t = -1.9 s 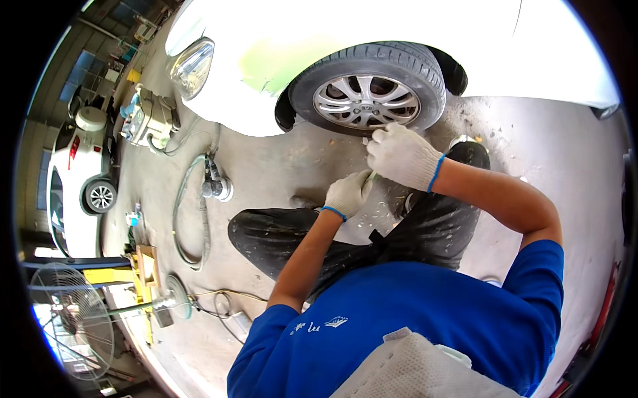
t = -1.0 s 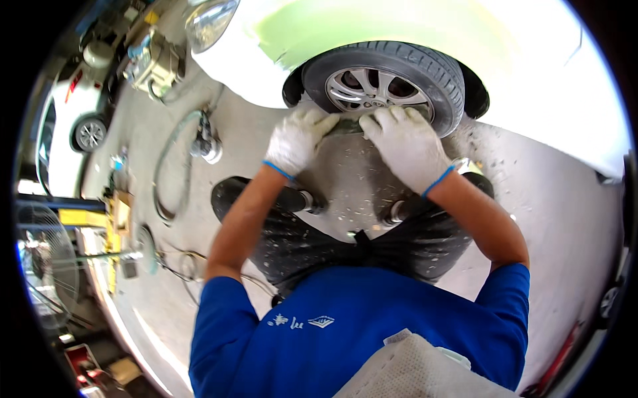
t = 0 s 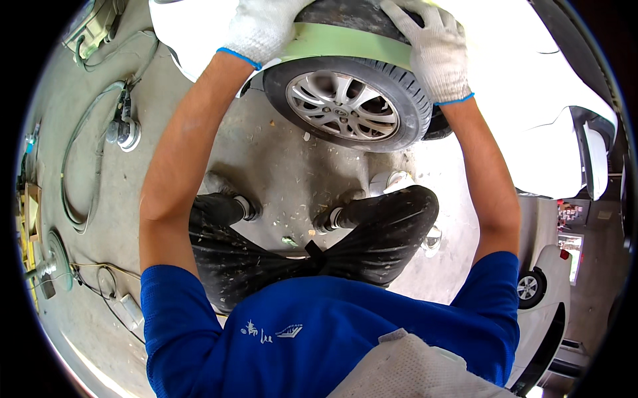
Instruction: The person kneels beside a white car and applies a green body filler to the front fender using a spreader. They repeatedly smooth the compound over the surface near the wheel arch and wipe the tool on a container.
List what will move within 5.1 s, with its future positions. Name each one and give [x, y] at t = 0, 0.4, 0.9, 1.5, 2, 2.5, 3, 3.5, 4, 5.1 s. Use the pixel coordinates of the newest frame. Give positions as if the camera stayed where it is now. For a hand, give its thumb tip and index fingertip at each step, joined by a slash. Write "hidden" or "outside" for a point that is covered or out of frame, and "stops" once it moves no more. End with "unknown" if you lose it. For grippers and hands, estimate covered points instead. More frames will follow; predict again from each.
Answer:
wide dark metal filler blade: [344, 14] [349, 20] [347, 12] [351, 9] [341, 18] [343, 53] [348, 88] [340, 193] [260, 189] [316, 205]
left hand: [285, 7]/outside [290, 17]/outside [283, 9]/outside [279, 8]/outside [271, 1]/outside [283, 53]/[317, 25] [301, 93]/[323, 73] [321, 203]/[328, 192] [280, 187]/[278, 186] [327, 223]/[320, 214]

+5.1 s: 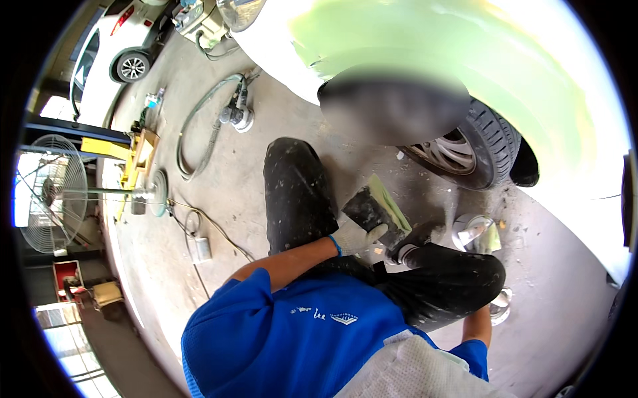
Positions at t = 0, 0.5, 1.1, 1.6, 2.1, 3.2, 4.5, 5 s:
wide dark metal filler blade: [378, 212] [365, 221] [370, 221] [369, 217] [371, 222] [358, 222] [308, 171] [311, 177]
small filler-coated spreader: hidden hidden [548, 261] [346, 104] [311, 42] [348, 69] [439, 198] [439, 196]
left hand: [381, 230]/[381, 221] [370, 237]/[368, 228] [374, 242]/[375, 232] [368, 238]/[366, 229] [365, 239]/[367, 234] [358, 242]/[364, 220] [319, 183]/[329, 180] [319, 191]/[331, 177]
right hand: [473, 254]/[482, 246] [480, 259]/[488, 250] [550, 270]/[560, 259] [359, 122]/[360, 115] [311, 49]/[318, 43] [350, 80]/[353, 78] [445, 210]/[444, 199] [447, 204]/[450, 201]

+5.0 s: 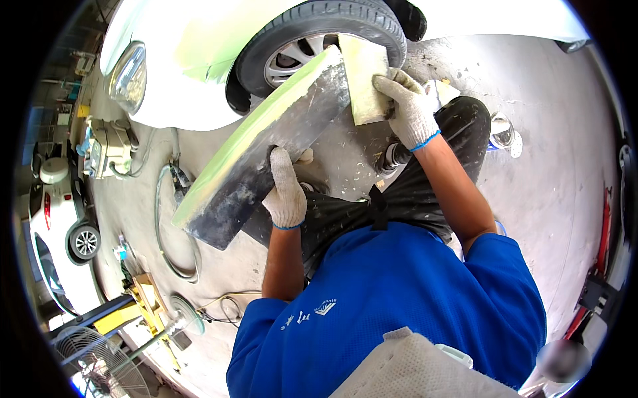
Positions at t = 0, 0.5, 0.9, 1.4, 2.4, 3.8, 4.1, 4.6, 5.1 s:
wide dark metal filler blade: [264, 147] [280, 138] [323, 138] [243, 179] [234, 185] [236, 187] stops
small filler-coated spreader: [366, 79] [358, 83] [334, 92] outside outside outside outside outside outside
left hand: [278, 149]/[279, 136] [321, 127]/[325, 116] [370, 158]/[364, 145] [255, 182]/[258, 177] [232, 189]/[234, 188] [235, 190]/[237, 190] [235, 190]/[237, 190] [233, 191]/[236, 191] [233, 195]/[232, 192]
right hand: [376, 77]/[377, 75] [373, 83]/[367, 76] [356, 94]/[348, 88] outside outside outside outside [357, 0]/outside outside

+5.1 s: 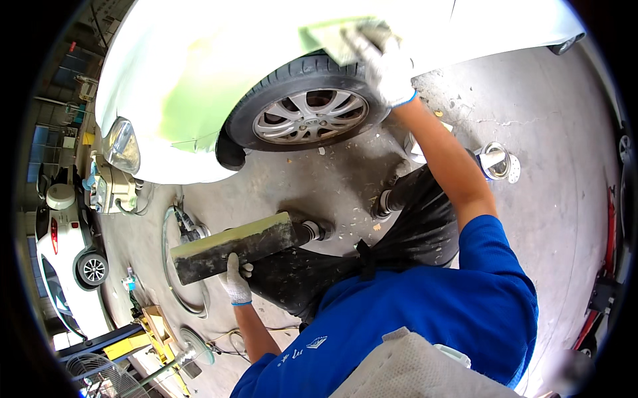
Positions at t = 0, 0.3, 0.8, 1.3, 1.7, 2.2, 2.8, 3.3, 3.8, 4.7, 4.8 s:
wide dark metal filler blade: [234, 248] [233, 241] [246, 206] [252, 212] [365, 128] outside outside outside outside outside outside
small filler-coated spreader: [341, 39] [356, 44] [474, 135] [445, 152] [454, 152] [467, 152] stops
left hand: [232, 252]/[232, 248] [231, 245]/[231, 242] [247, 214]/[239, 203] [257, 216]/[252, 208] [332, 141]/[333, 132] [274, 19]/outside [265, 11]/outside [278, 4]/outside [268, 3]/outside [272, 2]/outside [274, 8]/outside
right hand: [364, 48]/[342, 33] [375, 53]/[354, 38] [479, 143]/[473, 131] [445, 152]/[442, 144] [452, 106]/[452, 79] outside outside outside outside outside outside

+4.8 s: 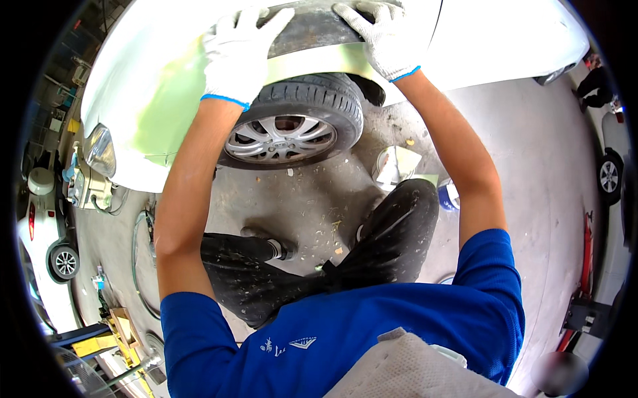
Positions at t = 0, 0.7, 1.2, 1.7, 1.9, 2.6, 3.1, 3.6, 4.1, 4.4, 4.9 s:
wide dark metal filler blade: [311, 28] [306, 96] [311, 99] [313, 23] [310, 36] [307, 75] [319, 69] [316, 36] [307, 42] [304, 85] [309, 34]
left hand: [251, 39]/[288, 8] [268, 108]/[293, 89] [277, 115]/[299, 99] [243, 41]/[290, 5] [253, 53]/[292, 22] [271, 82]/[295, 63] [261, 89]/[298, 61] [246, 60]/[286, 22] [249, 60]/[284, 30] [262, 96]/[287, 79] [243, 55]/[282, 23]
right hand: [363, 26]/[334, 6] [347, 97]/[327, 85] [349, 105]/[329, 93] unknown

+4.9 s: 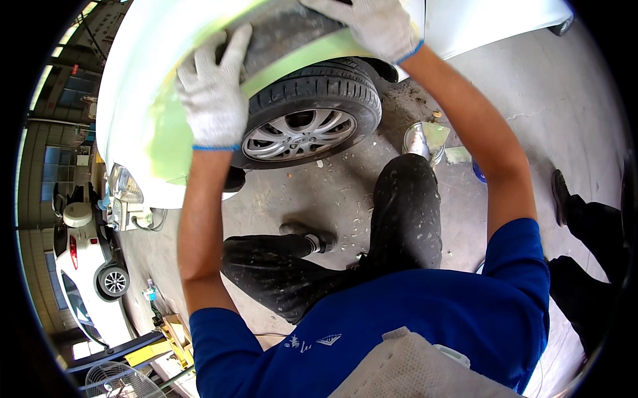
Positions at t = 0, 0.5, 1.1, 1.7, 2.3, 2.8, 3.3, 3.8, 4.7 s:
wide dark metal filler blade: [284, 32] [280, 24] [299, 83] [310, 96] [283, 24] [290, 35] [308, 94] [286, 20] [302, 68]
left hand: [223, 73]/[249, 30] [215, 62]/[250, 13] [266, 96]/[281, 80] [253, 139]/[285, 101] [224, 56]/[249, 14] [229, 63]/[253, 22] [273, 116]/[287, 90] [223, 55]/[247, 12] [255, 91]/[275, 58]
right hand: [346, 21]/[310, 10] [353, 7]/outside [351, 75]/[322, 62] [370, 80]/[337, 74] [350, 5]/outside [353, 7]/outside [358, 84]/[329, 76] outside [362, 60]/[322, 45]

